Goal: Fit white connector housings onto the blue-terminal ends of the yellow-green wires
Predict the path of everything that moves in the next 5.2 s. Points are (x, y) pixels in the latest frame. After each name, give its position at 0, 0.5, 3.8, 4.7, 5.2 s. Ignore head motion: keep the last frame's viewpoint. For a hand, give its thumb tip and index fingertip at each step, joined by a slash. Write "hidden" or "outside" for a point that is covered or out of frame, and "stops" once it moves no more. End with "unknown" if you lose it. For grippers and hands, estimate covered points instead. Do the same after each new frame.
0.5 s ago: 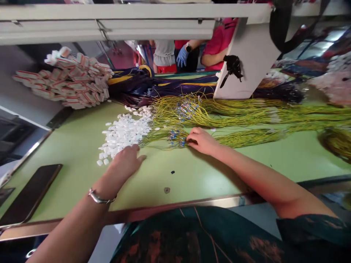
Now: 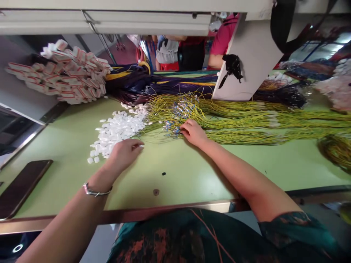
white connector housing: (141, 146) (159, 137) (159, 146) (167, 137) (168, 140)
yellow-green wire with blue terminal: hidden (181, 136) (175, 140) (177, 143) (177, 146)
left hand: (143, 148)/(144, 147) (160, 140)/(162, 136) (150, 138)/(153, 136) (167, 138)/(168, 136) (167, 139)/(168, 138)
right hand: (182, 132)/(180, 131) (179, 135)/(177, 136) (173, 138)/(173, 140) (176, 141)/(176, 144) (178, 145)/(176, 147)

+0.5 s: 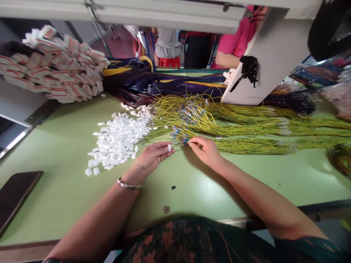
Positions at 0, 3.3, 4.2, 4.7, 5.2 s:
white connector housing: (169, 148) (169, 158) (178, 147) (178, 150) (181, 152)
yellow-green wire with blue terminal: (189, 143) (182, 146) (184, 150) (184, 153) (185, 154)
left hand: (170, 150)/(171, 145) (159, 149)/(162, 146) (179, 149)/(178, 145) (178, 150)/(178, 147) (182, 152)/(180, 150)
right hand: (191, 144)/(188, 145) (183, 146)/(182, 149) (186, 150)/(186, 153) (188, 154)/(186, 156) (187, 156)/(186, 158)

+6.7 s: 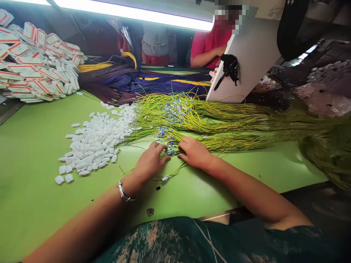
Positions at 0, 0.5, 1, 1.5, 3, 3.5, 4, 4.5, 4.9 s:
white connector housing: hidden hidden hidden hidden (166, 149) (168, 153) (172, 159) (168, 164) (168, 164)
yellow-green wire with blue terminal: hidden hidden hidden (167, 148) (172, 149) (172, 152) (174, 160) (177, 164) (177, 164)
left hand: (168, 157)/(167, 151) (160, 152)/(164, 147) (157, 150)/(160, 151) (163, 151)/(167, 151) (165, 149)/(164, 149) (168, 151)/(165, 154) (175, 159)/(171, 162) (170, 162)/(171, 165) (157, 151)/(160, 148)
right hand: (180, 155)/(181, 151) (178, 151)/(177, 150) (177, 148)/(177, 149) (169, 151)/(167, 150) (174, 152)/(173, 154) (174, 155)/(173, 157) (178, 161)/(176, 163) (177, 150)/(177, 149) (176, 152)/(175, 153)

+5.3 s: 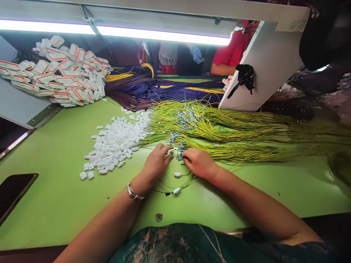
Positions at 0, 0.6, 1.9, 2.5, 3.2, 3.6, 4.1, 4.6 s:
white connector housing: (171, 152) hidden (175, 153) (180, 156) (184, 158) (186, 175) (187, 193) (187, 193)
yellow-green wire with blue terminal: hidden (181, 162) (185, 156) (186, 155) (187, 157) (194, 176) (194, 182) (194, 182)
left hand: (171, 155)/(172, 152) (162, 160)/(163, 158) (174, 155)/(174, 151) (180, 159)/(178, 154) (183, 160)/(181, 157) (186, 176)/(189, 176) (133, 155)/(132, 155) (164, 158)/(162, 154)

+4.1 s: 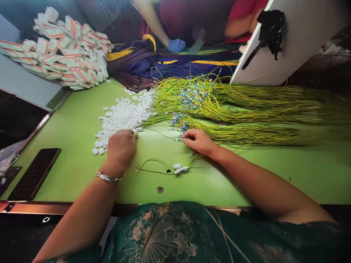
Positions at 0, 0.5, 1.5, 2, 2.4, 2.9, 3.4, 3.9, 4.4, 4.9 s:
white connector housing: hidden (165, 137) (187, 153) (185, 159) stops
yellow-green wire with blue terminal: (182, 139) (186, 138) (193, 149) (192, 154) stops
yellow-green wire with blue terminal: hidden hidden hidden hidden hidden hidden (188, 144) (193, 145) (194, 142) (196, 142)
left hand: (135, 134)/(135, 135) (163, 137)/(162, 133) (189, 152)/(187, 154) (184, 147)/(183, 148) (186, 151)/(186, 146) (185, 152)/(188, 154) (146, 133)/(147, 130) (136, 130)/(140, 127) (137, 130)/(137, 127) (187, 140)/(185, 137)
right hand: (183, 141)/(184, 142) (187, 139)/(187, 140) (193, 140)/(190, 142) (191, 137)/(188, 136) (197, 143)/(195, 145) (193, 146)/(195, 148) (191, 145)/(192, 147) (195, 147)/(193, 149) (196, 145)/(195, 146) (198, 144)/(198, 145)

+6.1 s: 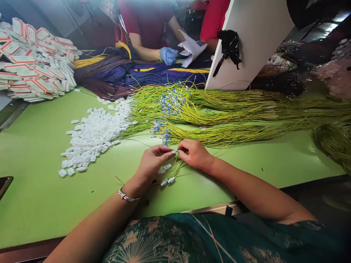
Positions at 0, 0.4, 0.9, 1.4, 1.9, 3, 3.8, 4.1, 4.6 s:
white connector housing: (174, 152) (175, 151) (177, 157) (178, 166) stops
yellow-green wire with blue terminal: (178, 152) (178, 151) (180, 156) (185, 164) hidden hidden hidden hidden hidden
left hand: (176, 154)/(172, 151) (177, 154)/(174, 152) (177, 158)/(177, 158) (165, 149)/(167, 149) (156, 148)/(156, 151) (153, 135)/(154, 137) (154, 137)/(155, 135) (171, 161)/(169, 149) (168, 147)/(169, 149)
right hand: (181, 152)/(180, 154) (180, 153)/(179, 154) (183, 155)/(182, 157) (175, 149)/(177, 145) (175, 150)/(177, 146) (175, 152)/(175, 144) (178, 156)/(175, 145) (179, 157)/(179, 148) (178, 151)/(179, 150)

